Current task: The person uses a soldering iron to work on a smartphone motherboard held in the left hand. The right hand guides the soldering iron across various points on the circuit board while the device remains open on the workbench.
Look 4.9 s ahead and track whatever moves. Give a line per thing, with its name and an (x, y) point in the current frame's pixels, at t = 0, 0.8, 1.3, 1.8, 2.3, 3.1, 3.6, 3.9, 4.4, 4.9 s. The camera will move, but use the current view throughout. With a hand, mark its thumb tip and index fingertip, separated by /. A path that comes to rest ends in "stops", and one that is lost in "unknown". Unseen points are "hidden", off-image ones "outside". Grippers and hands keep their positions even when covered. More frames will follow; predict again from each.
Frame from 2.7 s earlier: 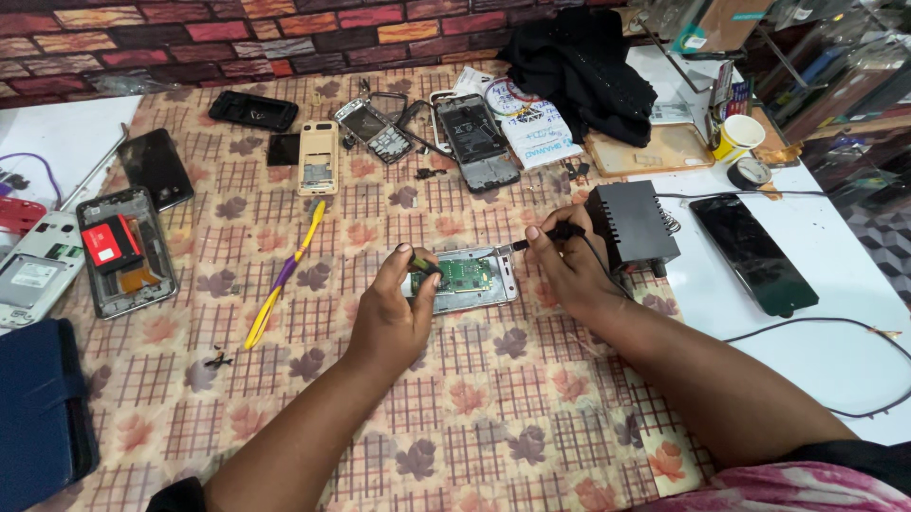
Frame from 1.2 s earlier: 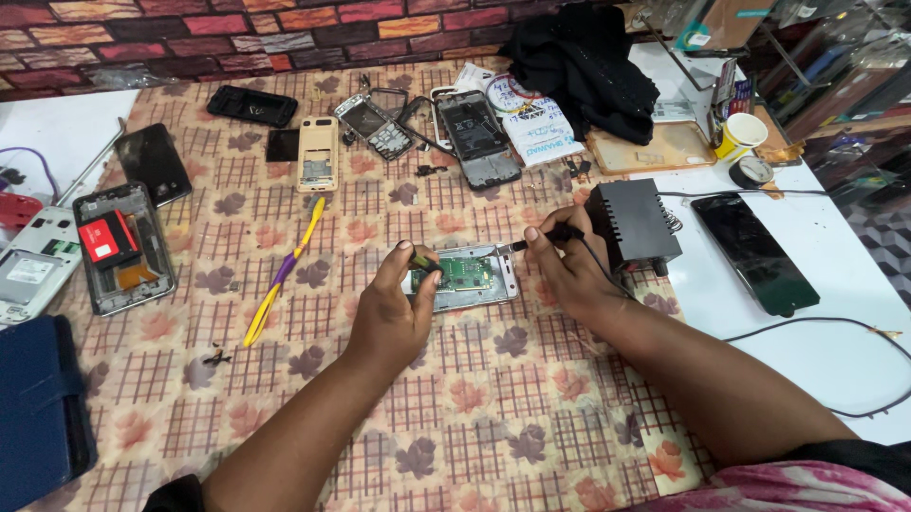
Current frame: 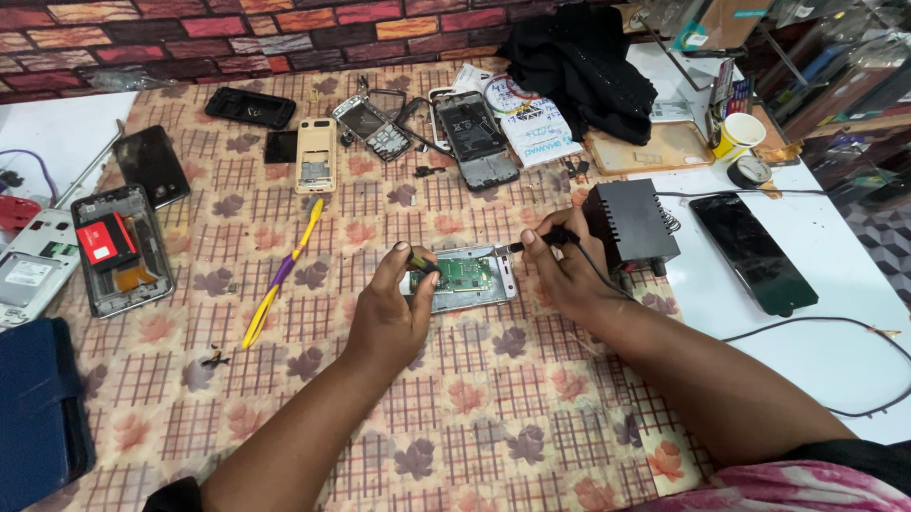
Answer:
left hand: (435, 280)/(405, 245) (434, 280)/(403, 245) (436, 279)/(409, 245) (435, 280)/(407, 246) (437, 278)/(413, 244) (438, 274)/(435, 258) (444, 275)/(421, 250) stops

